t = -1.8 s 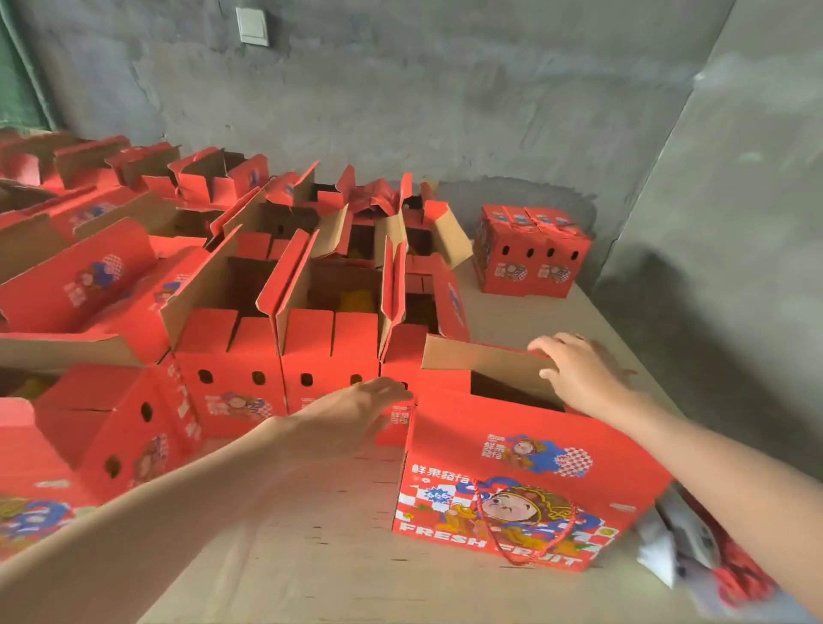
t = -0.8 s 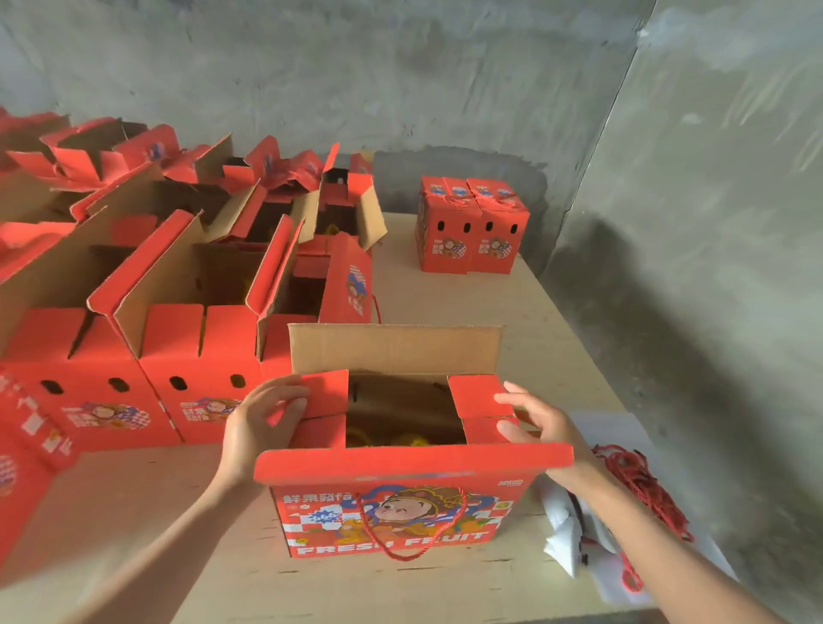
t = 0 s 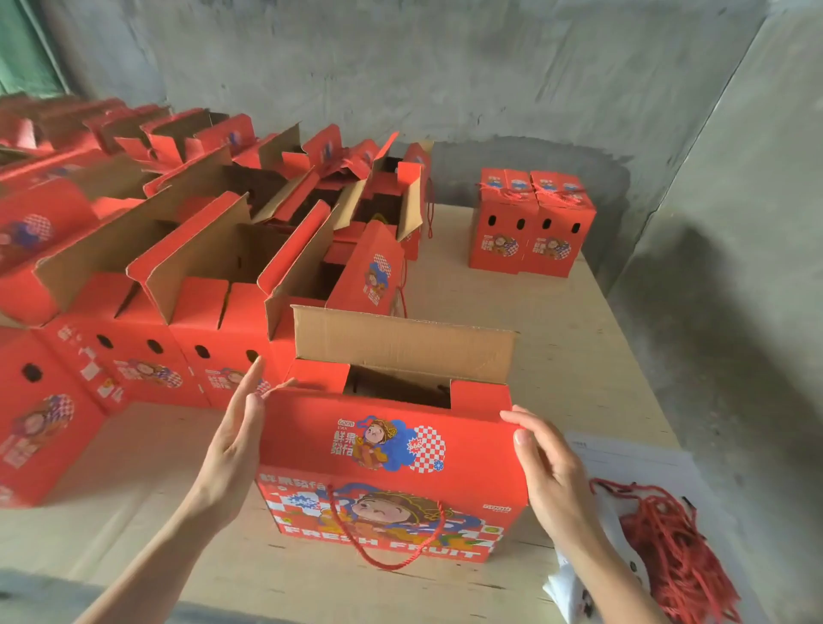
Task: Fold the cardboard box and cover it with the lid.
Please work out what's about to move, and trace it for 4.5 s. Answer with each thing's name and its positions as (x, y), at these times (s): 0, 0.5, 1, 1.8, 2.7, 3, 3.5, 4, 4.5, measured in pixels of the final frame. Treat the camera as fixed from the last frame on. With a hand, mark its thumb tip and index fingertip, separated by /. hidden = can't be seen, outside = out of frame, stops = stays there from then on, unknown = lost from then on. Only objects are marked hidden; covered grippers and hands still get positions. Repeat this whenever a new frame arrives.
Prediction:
red cardboard fruit box: (390, 453) (394, 444) (392, 447) (387, 457) (388, 455) (385, 456) (387, 454) (405, 456) (435, 433)
left hand: (255, 391)/(271, 357) (284, 403)/(297, 401) (304, 394)/(295, 361) (307, 404)/(301, 347) (316, 392)/(319, 348) (303, 373)/(319, 350) (302, 389)/(291, 354) (329, 368)/(306, 397) (370, 419)/(354, 451)
right hand: (517, 430)/(499, 413) (510, 424)/(497, 429) (501, 426)/(516, 391) (478, 402)/(482, 382) (482, 417)/(473, 389) (464, 419)/(455, 379) (451, 420)/(461, 378) (496, 467)/(500, 394) (514, 392)/(496, 390)

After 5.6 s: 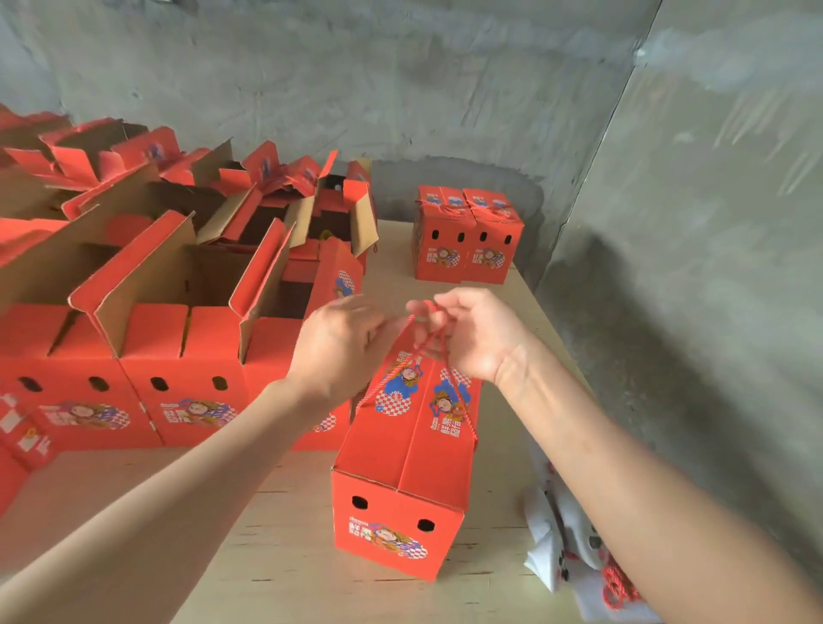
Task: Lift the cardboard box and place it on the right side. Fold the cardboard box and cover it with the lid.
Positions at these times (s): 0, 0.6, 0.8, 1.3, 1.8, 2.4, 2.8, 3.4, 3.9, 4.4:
red cardboard fruit box: (411, 450) (434, 379) (445, 357) (444, 357) (465, 334) (510, 280) (514, 269) (508, 276) stops
red cardboard fruit box: (296, 322) (296, 322) (296, 322) (296, 322) (296, 322) (296, 322) (296, 322) (305, 333) (298, 344) (367, 395)
left hand: (403, 314)/(382, 338) (396, 360)/(388, 334) (415, 365)/(417, 330) (416, 368)/(420, 350) (437, 335)/(440, 319) (464, 295)/(469, 296) (434, 294)/(431, 294) (305, 252)/(301, 234) (286, 289)/(286, 272) (275, 276)/(291, 240)
right hand: (430, 303)/(413, 308) (444, 220)/(440, 223) (461, 230)/(455, 234) (421, 382)/(436, 331) (438, 351)/(452, 318) (486, 286)/(499, 264) (484, 279)/(496, 257) (315, 367)/(344, 289) (323, 386)/(336, 318) (458, 403)/(475, 370)

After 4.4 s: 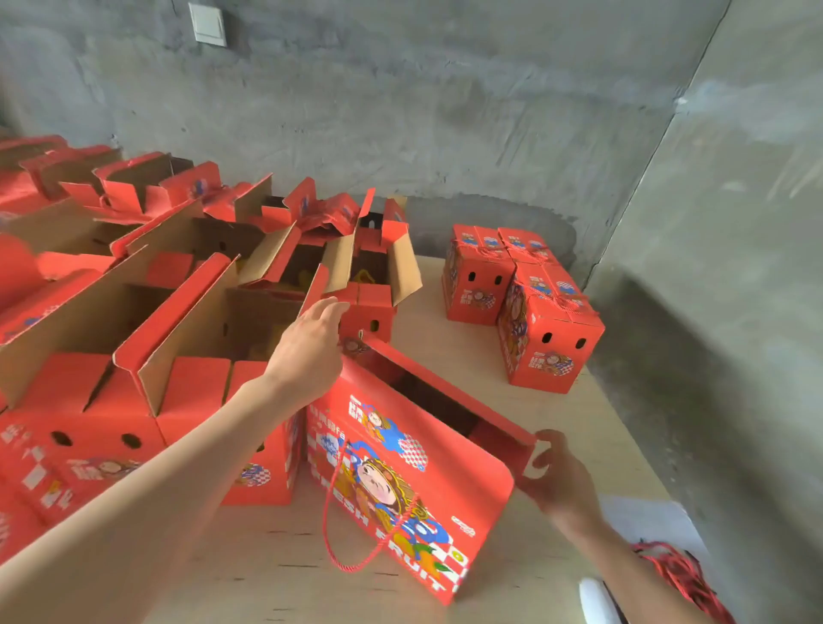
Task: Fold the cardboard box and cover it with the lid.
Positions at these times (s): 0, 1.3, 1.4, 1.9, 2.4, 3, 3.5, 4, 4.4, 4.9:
red cardboard fruit box: (411, 463) (445, 469) (447, 469) (441, 467) (454, 477) (465, 496) (458, 494) (459, 490) stops
left hand: (326, 335)/(344, 296) (380, 405)/(385, 386) (359, 389)/(373, 368) (348, 387)/(361, 356) (336, 404)/(353, 377) (363, 413)/(378, 387) (362, 472)/(375, 452) (375, 441)/(365, 399) (375, 452)/(381, 447) (372, 447)/(378, 455)
right hand: (512, 479)/(530, 441) (563, 425)/(548, 413) (553, 428)/(546, 413) (565, 560)/(532, 446) (567, 473)/(544, 476) (622, 462)/(557, 501) (584, 523)/(555, 501) (560, 458)/(553, 428) (565, 458)/(546, 460) (546, 450)/(553, 468)

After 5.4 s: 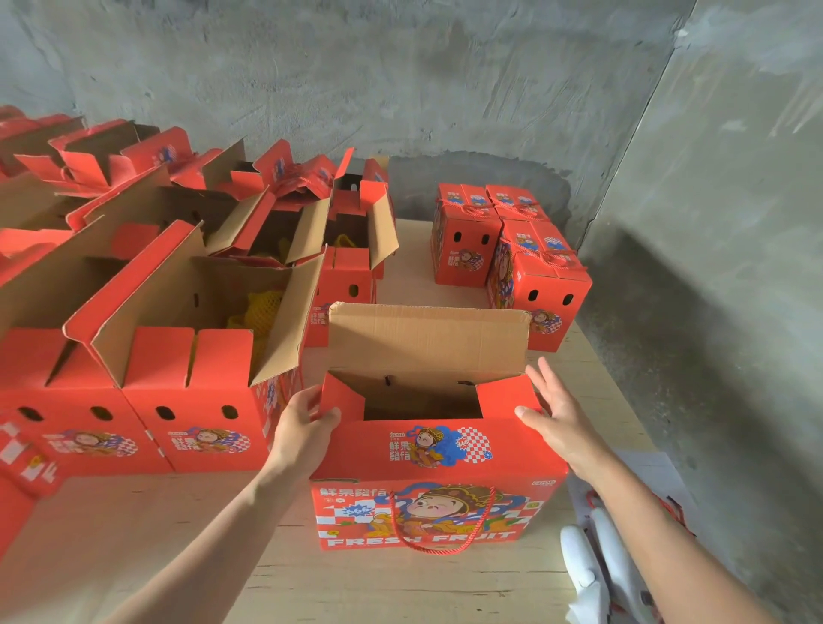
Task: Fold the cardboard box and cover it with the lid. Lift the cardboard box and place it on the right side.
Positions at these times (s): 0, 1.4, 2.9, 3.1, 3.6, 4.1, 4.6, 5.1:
red cardboard fruit box: (431, 448) (436, 451) (436, 447) (439, 448) (440, 449) (442, 437) (451, 442) (441, 442)
left hand: (332, 404)/(323, 383) (330, 399)/(342, 363) (440, 464)/(415, 403) (393, 499)/(387, 373) (393, 462)/(336, 367) (371, 428)/(344, 367) (390, 364)/(405, 351) (386, 370)/(393, 368)
right hand: (514, 409)/(534, 358) (507, 404)/(492, 373) (495, 431)/(477, 391) (495, 430)/(478, 391) (494, 424)/(488, 379) (432, 397)/(451, 350) (454, 397)/(493, 395) (490, 462)/(493, 461)

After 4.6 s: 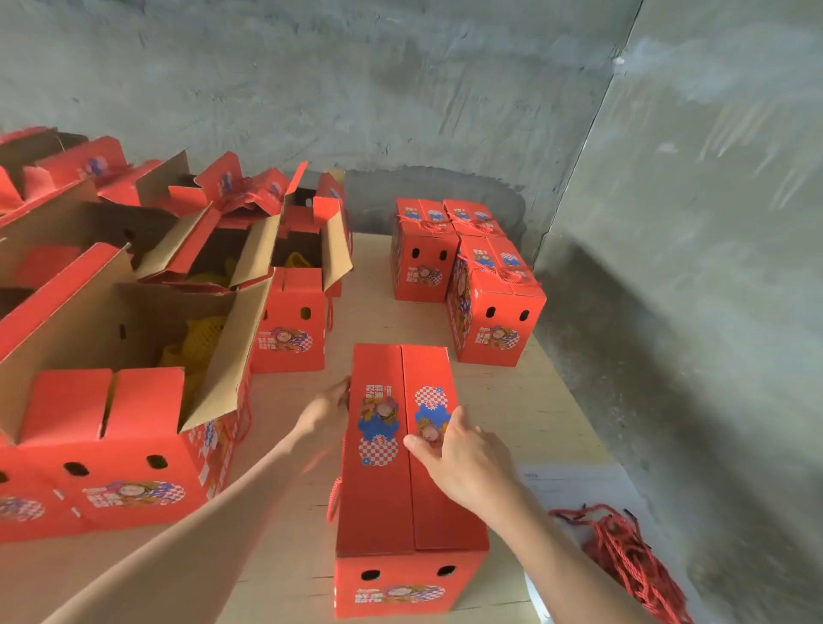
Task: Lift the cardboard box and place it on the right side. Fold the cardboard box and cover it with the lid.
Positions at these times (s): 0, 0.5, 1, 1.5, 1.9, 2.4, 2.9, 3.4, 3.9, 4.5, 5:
red cardboard fruit box: (409, 476) (399, 478) (405, 493) (409, 508) (441, 445) (435, 416) (431, 403) (438, 350) (444, 289) (433, 298) (433, 298)
red cardboard fruit box: (129, 399) (129, 399) (129, 399) (129, 399) (129, 399) (129, 399) (129, 399) (129, 399) (129, 399) (129, 399) (164, 394)
left hand: (344, 394)/(360, 378) (338, 403)/(345, 400) (383, 315)/(408, 307) (359, 306)/(373, 290) (360, 353)/(373, 326) (398, 375)/(368, 348) (391, 414)/(384, 379) (406, 359)/(409, 356) (356, 320)/(360, 318) (193, 314)/(204, 309) outside/(18, 378)
right hand: (410, 429)/(452, 422) (451, 494)/(453, 495) (465, 383)/(458, 367) (390, 327)/(387, 337) (409, 149)/(415, 145) (429, 209)/(437, 210) (427, 403)/(433, 347) (421, 375)/(412, 339) (428, 332)/(422, 283) (249, 443)/(250, 387) (164, 450)/(194, 432)

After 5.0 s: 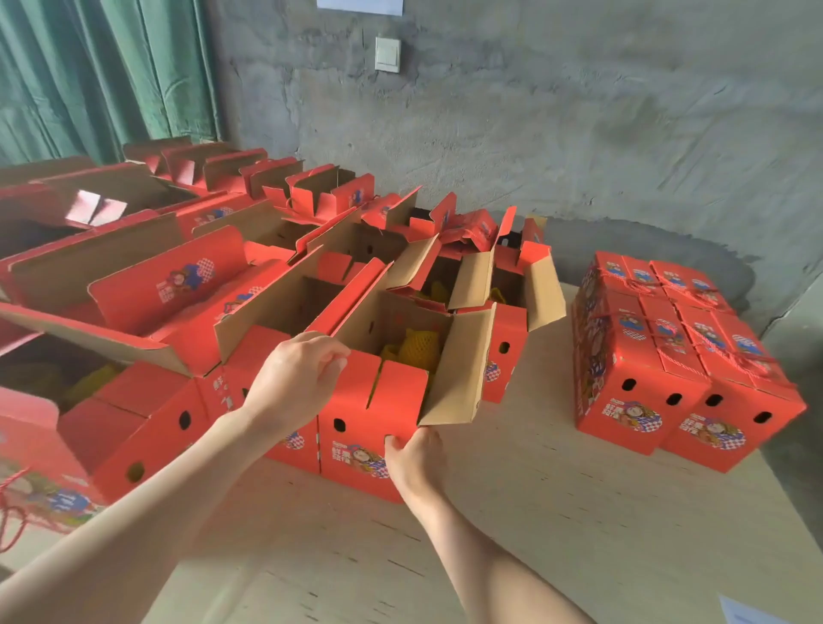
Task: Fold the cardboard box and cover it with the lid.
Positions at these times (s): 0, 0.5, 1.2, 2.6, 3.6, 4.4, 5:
red cardboard fruit box: (392, 386) (446, 448) (518, 509) (522, 508) (525, 512) (517, 507) (519, 503)
left hand: (335, 355)/(348, 351) (322, 335)/(336, 318) (451, 436)/(453, 403) (435, 422)/(451, 407) (470, 455)/(459, 451) (447, 432)/(442, 419) (445, 432)/(438, 377)
right hand: (393, 433)/(411, 426) (507, 500)/(517, 479) (668, 517)/(668, 496) (653, 560)/(632, 539) (650, 514)/(634, 507) (631, 493)/(640, 502) (613, 500)/(637, 446)

